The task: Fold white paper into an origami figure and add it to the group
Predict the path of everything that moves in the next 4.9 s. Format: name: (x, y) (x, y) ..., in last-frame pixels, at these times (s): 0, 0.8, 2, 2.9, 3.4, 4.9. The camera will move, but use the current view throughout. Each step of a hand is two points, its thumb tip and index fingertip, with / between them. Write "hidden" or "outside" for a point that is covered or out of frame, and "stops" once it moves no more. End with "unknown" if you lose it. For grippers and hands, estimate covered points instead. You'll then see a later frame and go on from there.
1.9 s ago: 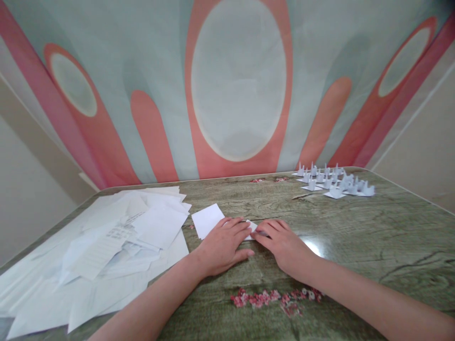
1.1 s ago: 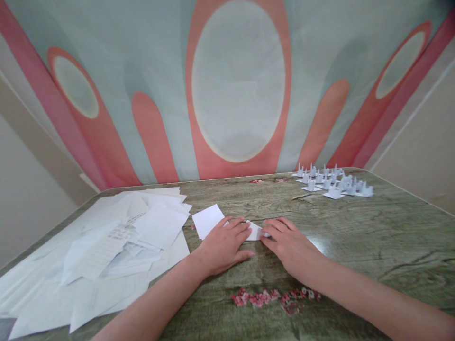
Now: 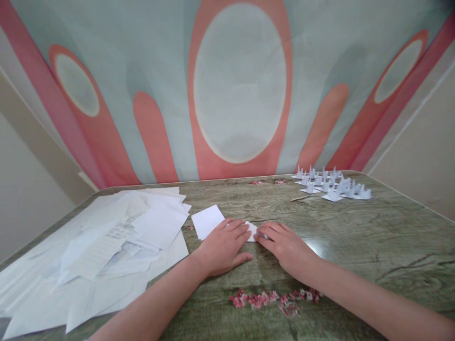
white origami paper: (250, 232) (248, 235) (249, 235) (250, 237) (251, 238) (259, 247)
left hand: (254, 258)/(253, 235) (249, 261)/(242, 248) (243, 265)/(239, 248) (236, 243)/(244, 229) (245, 249)/(249, 227) (243, 247)/(254, 235)
right hand: (266, 245)/(255, 239) (265, 245)/(255, 239) (266, 241)/(262, 232) (263, 242)/(264, 245) (263, 238)/(267, 248) (264, 235)/(273, 252)

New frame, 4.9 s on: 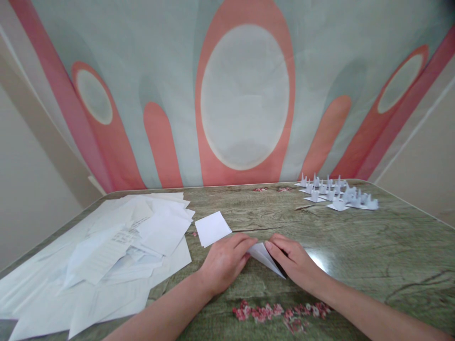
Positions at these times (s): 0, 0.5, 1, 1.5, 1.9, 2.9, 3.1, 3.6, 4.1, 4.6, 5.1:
white origami paper: (263, 256) (265, 255) (266, 255) (267, 253) (265, 253) (262, 248) stops
left hand: (248, 255)/(258, 243) (248, 256)/(259, 246) (257, 275)/(261, 269) (257, 272)/(257, 272) (255, 265)/(256, 268) (259, 262)/(260, 246) (286, 311)/(277, 262) (284, 314)/(275, 258) unknown
right hand: (268, 244)/(278, 262) (268, 246)/(271, 259) (272, 242)/(277, 254) (276, 243)/(276, 239) (280, 252)/(267, 258) (268, 241)/(272, 247) (269, 241)/(271, 245) (271, 242)/(270, 242) (266, 238)/(262, 242) stops

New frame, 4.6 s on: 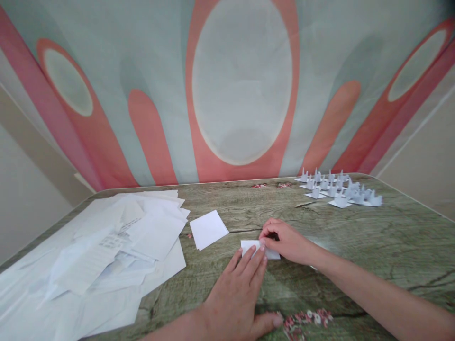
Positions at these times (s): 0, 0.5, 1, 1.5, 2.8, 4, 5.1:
right hand: (264, 240)/(263, 244) (265, 242)/(263, 245) (264, 242)/(263, 247) (264, 243)/(262, 247) (263, 245)/(260, 247) (274, 255)/(266, 246) unknown

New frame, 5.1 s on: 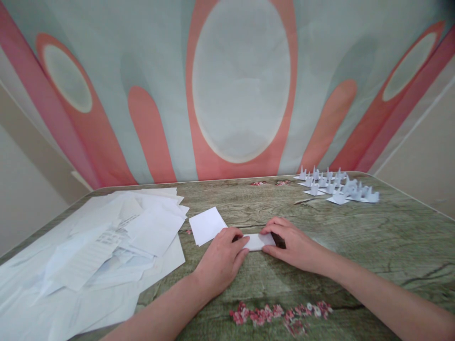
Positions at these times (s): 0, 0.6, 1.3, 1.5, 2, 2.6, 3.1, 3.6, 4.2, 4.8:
white origami paper: (257, 242) (254, 242) (254, 242) (254, 241) (254, 241) (253, 241) (249, 236) (252, 236) (250, 235) (247, 237)
left hand: (246, 251)/(252, 241) (246, 251)/(252, 242) (250, 256)/(255, 246) (254, 262)/(259, 248) (261, 275)/(261, 249) (261, 276)/(260, 252) (256, 266)/(251, 244) (256, 270)/(250, 244) (259, 278)/(255, 246) (253, 273)/(242, 251)

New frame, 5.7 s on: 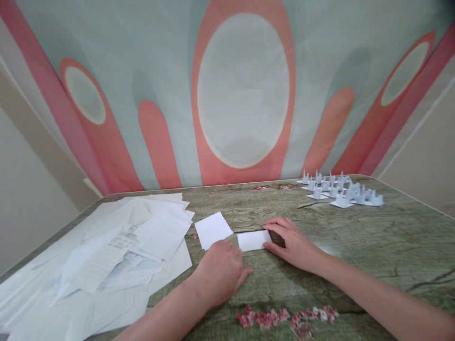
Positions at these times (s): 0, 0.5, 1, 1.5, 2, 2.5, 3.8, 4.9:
white origami paper: (255, 240) (257, 241) (258, 247) (260, 250) (259, 255) (262, 257) (260, 251) (256, 245)
left hand: (252, 272)/(240, 263) (246, 254)/(246, 251) (246, 254)/(251, 236) (248, 255)/(255, 239) (251, 257)/(257, 241) (250, 257)/(257, 245) unknown
right hand: (269, 243)/(264, 229) (269, 248)/(269, 236) (269, 258)/(267, 243) (270, 263)/(261, 246) (266, 260)/(260, 247) (266, 247)/(261, 251) (279, 246)/(265, 246) (267, 237)/(269, 244)

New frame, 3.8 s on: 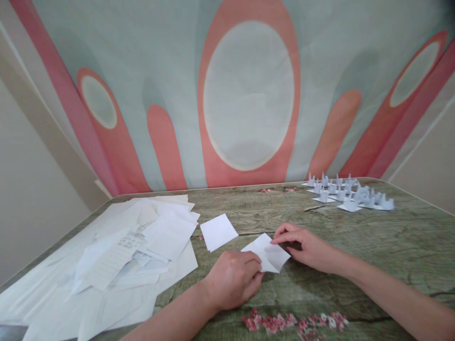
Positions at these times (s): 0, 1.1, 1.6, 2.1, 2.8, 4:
white origami paper: (266, 254) (262, 248) stops
right hand: (285, 249)/(271, 248) (273, 239)/(275, 247) (270, 238)/(274, 247) (264, 236)/(265, 239) (266, 239)/(266, 242) (268, 239)/(268, 244)

